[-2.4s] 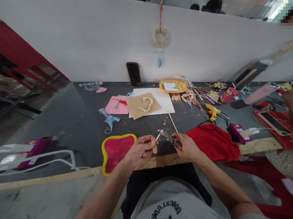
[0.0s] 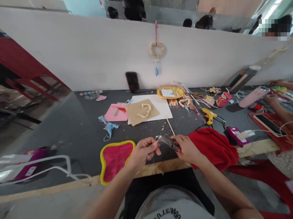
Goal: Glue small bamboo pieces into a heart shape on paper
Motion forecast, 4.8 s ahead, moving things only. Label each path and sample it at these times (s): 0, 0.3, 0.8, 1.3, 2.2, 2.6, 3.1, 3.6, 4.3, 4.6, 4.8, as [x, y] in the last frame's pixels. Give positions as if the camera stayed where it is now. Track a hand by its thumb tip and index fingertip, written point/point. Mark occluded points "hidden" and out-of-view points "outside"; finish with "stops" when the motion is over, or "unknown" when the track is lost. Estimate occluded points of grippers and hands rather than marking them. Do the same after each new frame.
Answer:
thin bamboo stick: [153, 145] [153, 143] [152, 120] [154, 119] [156, 118] [156, 118] [156, 119] [156, 117] [156, 118] [154, 121] [154, 122]
red-handled pruning shears: [172, 144] [172, 143] [174, 125] stops
left hand: [160, 142]/[156, 147] [160, 141]/[156, 145] [162, 120]/[159, 122] [159, 118]/[155, 121] [161, 116]/[158, 119] [161, 115]/[158, 119] [161, 116]/[160, 120] [162, 115]/[159, 118] [162, 116]/[158, 119] stops
right hand: [178, 150]/[171, 139] [177, 148]/[170, 139] [179, 131]/[174, 122] [175, 127]/[169, 121] [175, 128]/[171, 121] [174, 127]/[171, 121] [174, 128]/[170, 122] [175, 127]/[171, 120] [175, 127]/[171, 122] stops

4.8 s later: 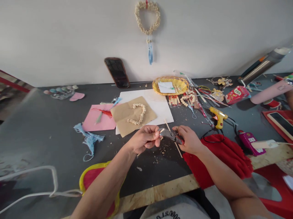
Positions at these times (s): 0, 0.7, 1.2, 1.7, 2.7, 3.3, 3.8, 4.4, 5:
thin bamboo stick: [151, 142] [154, 134] [151, 141] [151, 142] [150, 144] [149, 146] [148, 142] [150, 141] [147, 140]
red-handled pruning shears: [174, 136] [175, 133] [175, 136] [175, 136] [175, 135] [175, 136] [178, 122] [175, 122] [174, 124]
left hand: [162, 136]/[159, 138] [163, 130]/[158, 134] [162, 131]/[156, 134] [162, 133]/[159, 137] [161, 134]/[159, 137] [162, 135]/[161, 139] [160, 127]/[159, 132] [159, 126]/[158, 129] [157, 126]/[159, 121]
right hand: [178, 139]/[173, 132] [179, 137]/[173, 127] [179, 139]/[173, 132] [178, 138]/[172, 131] [177, 138]/[172, 130] [179, 137]/[174, 131] [179, 128]/[183, 118] [178, 130]/[181, 119] [181, 124]/[179, 122]

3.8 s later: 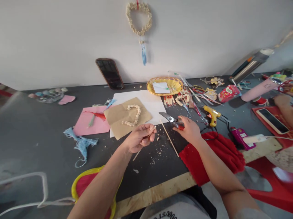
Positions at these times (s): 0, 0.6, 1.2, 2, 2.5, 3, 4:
thin bamboo stick: [144, 143] [146, 142] [143, 142] [144, 140] [144, 142] [145, 155] [162, 173]
left hand: [156, 127]/[155, 133] [155, 126]/[154, 129] [153, 126]/[155, 121] [153, 126]/[155, 121] [153, 126]/[155, 122] [157, 139]/[159, 135] [162, 177]/[163, 170]
right hand: [175, 127]/[179, 118] [174, 130]/[177, 119] [177, 124]/[175, 121] [179, 124]/[182, 132] [178, 130]/[176, 123] [184, 144]/[178, 136] [180, 163]/[178, 161]

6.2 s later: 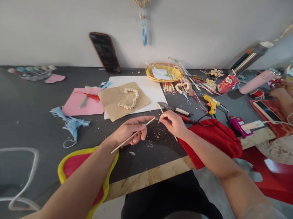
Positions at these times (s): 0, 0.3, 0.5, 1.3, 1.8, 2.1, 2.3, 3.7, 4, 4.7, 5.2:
thin bamboo stick: [133, 135] [138, 136] [139, 138] [140, 141] [142, 144] [141, 144] stops
left hand: [146, 126]/[153, 117] [150, 127]/[156, 119] [151, 129]/[159, 123] [154, 130]/[161, 125] [160, 128]/[157, 133] [160, 129]/[158, 134] [160, 128]/[157, 133] [157, 126]/[155, 129] [157, 126]/[153, 130] [156, 125]/[154, 129] [158, 128]/[157, 130]
right hand: [160, 119]/[160, 121] [161, 123]/[162, 123] [161, 124]/[161, 125] [160, 126]/[161, 125] [159, 131]/[158, 130] [159, 131]/[157, 130] [158, 130]/[156, 128] [168, 119]/[169, 108] [168, 118]/[170, 107] [168, 119]/[170, 108] [161, 128]/[158, 125]

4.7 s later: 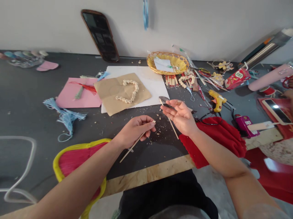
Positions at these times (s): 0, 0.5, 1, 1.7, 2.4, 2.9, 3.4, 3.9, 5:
thin bamboo stick: [138, 141] [138, 142] [137, 144] [137, 144] [135, 140] [135, 141] [134, 136] [133, 116] [136, 117]
red-handled pruning shears: [170, 104] [170, 104] [170, 104] [170, 104] [173, 106] [174, 106] [185, 102] [189, 91] [161, 119]
left hand: [157, 122]/[154, 126] [159, 125]/[157, 127] [160, 129]/[157, 132] [161, 130]/[157, 135] [151, 119]/[148, 122] [156, 123]/[151, 126] [151, 117]/[150, 121] [137, 120]/[137, 116] [140, 117]/[141, 121]
right hand: [170, 116]/[173, 104] [161, 125]/[158, 123] [159, 127]/[158, 128] [159, 129]/[159, 131] [175, 109]/[173, 107] [175, 113]/[180, 111] [180, 102]/[183, 106] [182, 105]/[182, 103] [170, 120]/[170, 125]

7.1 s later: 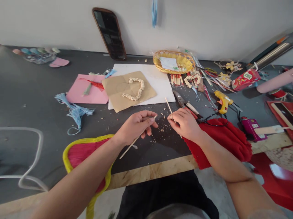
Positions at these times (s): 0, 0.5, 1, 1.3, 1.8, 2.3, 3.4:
thin bamboo stick: [138, 137] [138, 137] [139, 140] [140, 142] [141, 141] [137, 137] [137, 129]
left hand: [155, 118]/[156, 116] [155, 118]/[156, 116] [163, 127]/[161, 128] [165, 128]/[162, 132] [165, 128]/[160, 133] [157, 123]/[154, 128] [151, 111]/[149, 116]
right hand: [169, 120]/[168, 121] [162, 129]/[162, 130] [165, 125]/[165, 124] [164, 126]/[163, 125] [163, 130]/[163, 131] [168, 124]/[169, 125] [157, 136]/[152, 129]

